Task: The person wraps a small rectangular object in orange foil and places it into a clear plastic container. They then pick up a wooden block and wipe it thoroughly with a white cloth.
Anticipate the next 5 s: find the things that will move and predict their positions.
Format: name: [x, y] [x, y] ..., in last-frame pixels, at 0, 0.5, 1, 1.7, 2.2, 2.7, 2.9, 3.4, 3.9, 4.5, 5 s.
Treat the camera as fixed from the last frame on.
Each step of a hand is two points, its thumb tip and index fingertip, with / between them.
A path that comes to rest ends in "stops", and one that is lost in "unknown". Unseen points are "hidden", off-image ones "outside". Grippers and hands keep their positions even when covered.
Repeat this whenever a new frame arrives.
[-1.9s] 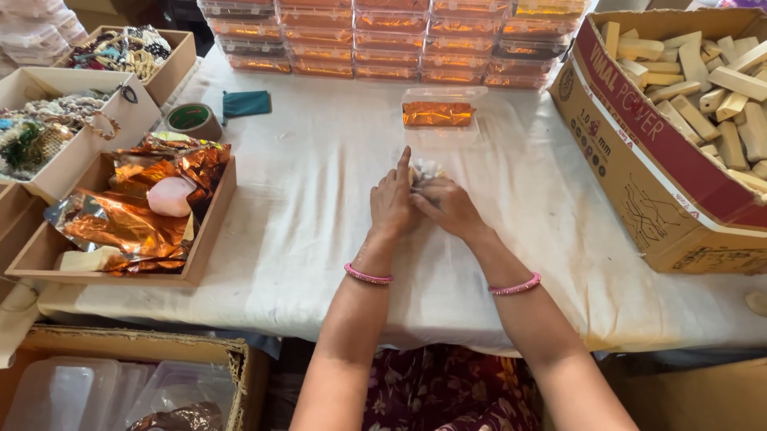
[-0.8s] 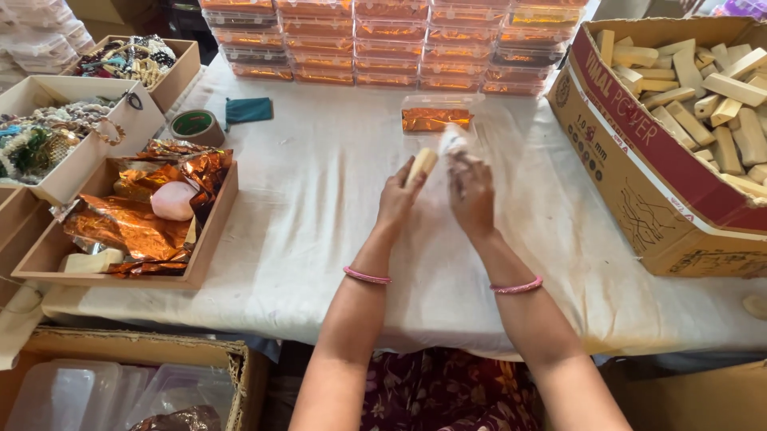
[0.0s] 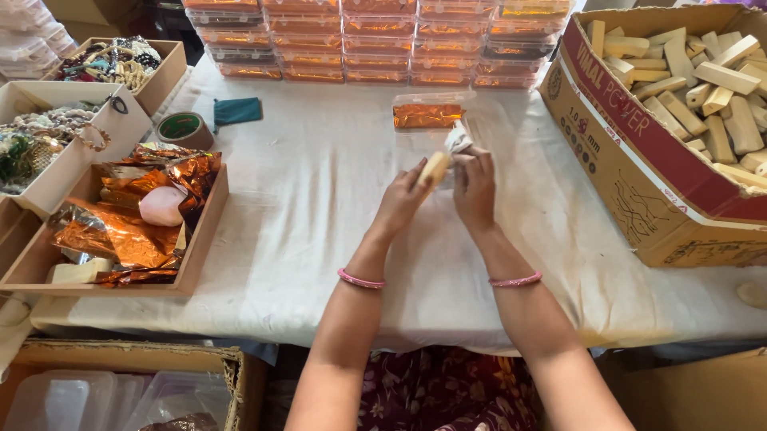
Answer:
wooden block: [433, 171] [387, 165] [419, 182] [405, 166] [400, 170] [394, 175] [416, 182] [427, 181] [437, 179] [428, 187] [421, 193]
white wiping cloth: [457, 142] [407, 166] [436, 153] [404, 182] [421, 175] [406, 165] [439, 149] [447, 153] [435, 165] [408, 154] [433, 173]
left hand: [423, 175]/[425, 162] [399, 161]/[375, 149] [408, 165]/[423, 165] [394, 169]/[413, 172] [424, 198]/[410, 159] [381, 154]/[394, 156] [406, 164]/[419, 163] [426, 172]/[428, 159] [440, 184]/[437, 166] [387, 160]/[404, 158] [429, 203]/[399, 157]
right hand: [455, 169]/[451, 160] [412, 195]/[407, 182] [436, 174]/[435, 159] [408, 208]/[397, 200] [430, 186]/[425, 173] [414, 198]/[404, 187] [436, 177]/[431, 164] [453, 164]/[452, 157] [449, 161]/[444, 158] [404, 195]/[402, 183] [440, 186]/[434, 182]

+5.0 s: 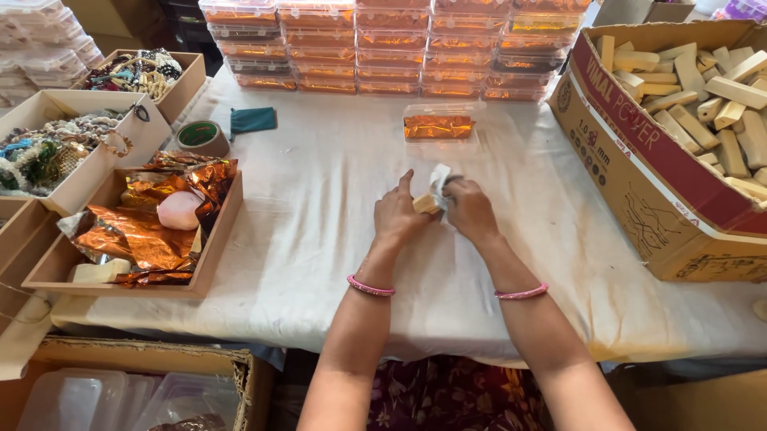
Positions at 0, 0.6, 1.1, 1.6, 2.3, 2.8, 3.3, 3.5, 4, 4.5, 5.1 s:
wooden block: [428, 204] [435, 199] [426, 193] [415, 190] hidden hidden hidden [438, 201] [437, 202] stops
white wiping cloth: [440, 183] [443, 150] [437, 152] [420, 162] [431, 181] [426, 180] [425, 181] [459, 172] [455, 176] [454, 177] [447, 185]
left hand: [436, 213]/[407, 168] [423, 175]/[438, 169] [412, 172]/[426, 164] [398, 172]/[413, 158] [430, 211]/[418, 173] [427, 211]/[403, 160] [428, 211]/[398, 158] [437, 218]/[403, 157] stops
right hand: [447, 197]/[441, 192] [443, 180]/[436, 160] [431, 184]/[430, 163] [415, 201]/[414, 176] [433, 209]/[428, 194] [434, 202]/[424, 195] [433, 202]/[424, 194] [455, 192]/[449, 185] [459, 192]/[456, 191] [460, 194]/[455, 192] [447, 196]/[446, 187]

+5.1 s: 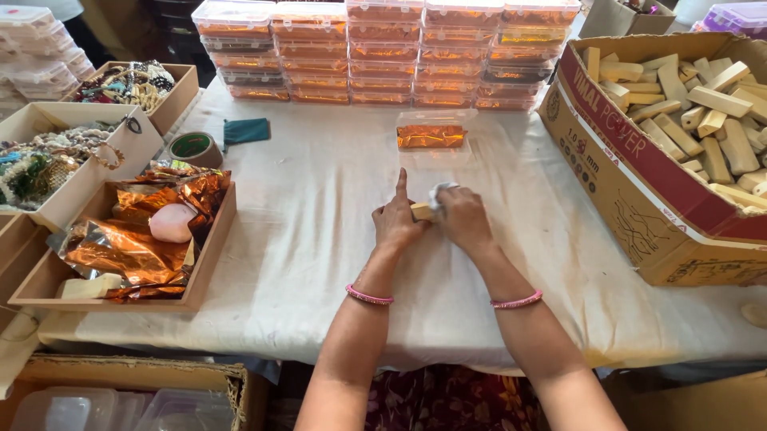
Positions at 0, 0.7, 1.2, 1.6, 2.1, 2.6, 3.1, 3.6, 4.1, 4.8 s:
wooden block: [425, 211] [450, 215] [417, 199] [400, 179] [432, 202] [395, 178] [420, 197] [396, 183] [403, 184] [418, 209]
white wiping cloth: [441, 195] [457, 198] [424, 175] [407, 200] [441, 171] [407, 203] [433, 187] [403, 207] [409, 205] [431, 201]
left hand: [429, 227]/[397, 170] [450, 230]/[447, 181] [396, 178]/[418, 173] [377, 176]/[407, 171] [422, 187]/[433, 176] [381, 178]/[390, 165] [413, 188]/[420, 174] [389, 185]/[394, 172] [396, 185]/[412, 184] [426, 218]/[414, 196]
right hand: [441, 205]/[440, 197] [453, 206]/[453, 192] [425, 220]/[419, 196] [418, 225]/[410, 217] [455, 192]/[449, 179] [421, 220]/[414, 216] [440, 203]/[434, 192] [417, 226]/[408, 219] [422, 222]/[411, 208] [443, 206]/[433, 197]

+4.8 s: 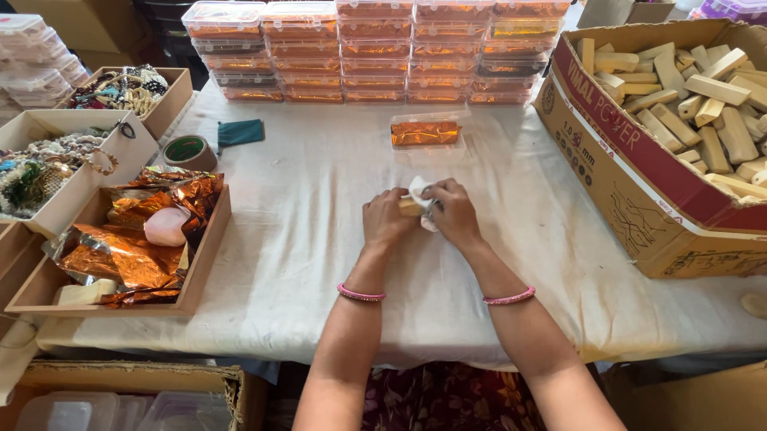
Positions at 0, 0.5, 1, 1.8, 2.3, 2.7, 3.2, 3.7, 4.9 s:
wooden block: [411, 207] [399, 188] [398, 185] [396, 181] [410, 200] [371, 180] [428, 203] [396, 187] [413, 194]
white wiping cloth: [423, 199] [411, 228] [418, 185] [409, 184] [418, 164] [383, 197] [442, 167] [402, 174] [446, 190]
left hand: [419, 216]/[406, 194] [416, 192]/[393, 174] [416, 217]/[408, 192] [408, 187]/[404, 174] [394, 178]/[411, 181] [364, 181]/[382, 173] [422, 192]/[428, 180] [380, 182]/[400, 174] [422, 193]/[402, 167]
right hand: [436, 203]/[425, 195] [412, 238]/[406, 215] [417, 199]/[417, 180] [408, 204]/[414, 172] [429, 191]/[420, 173] [398, 222]/[384, 210] [437, 180]/[446, 159] [408, 212]/[397, 194] [439, 183]/[446, 190]

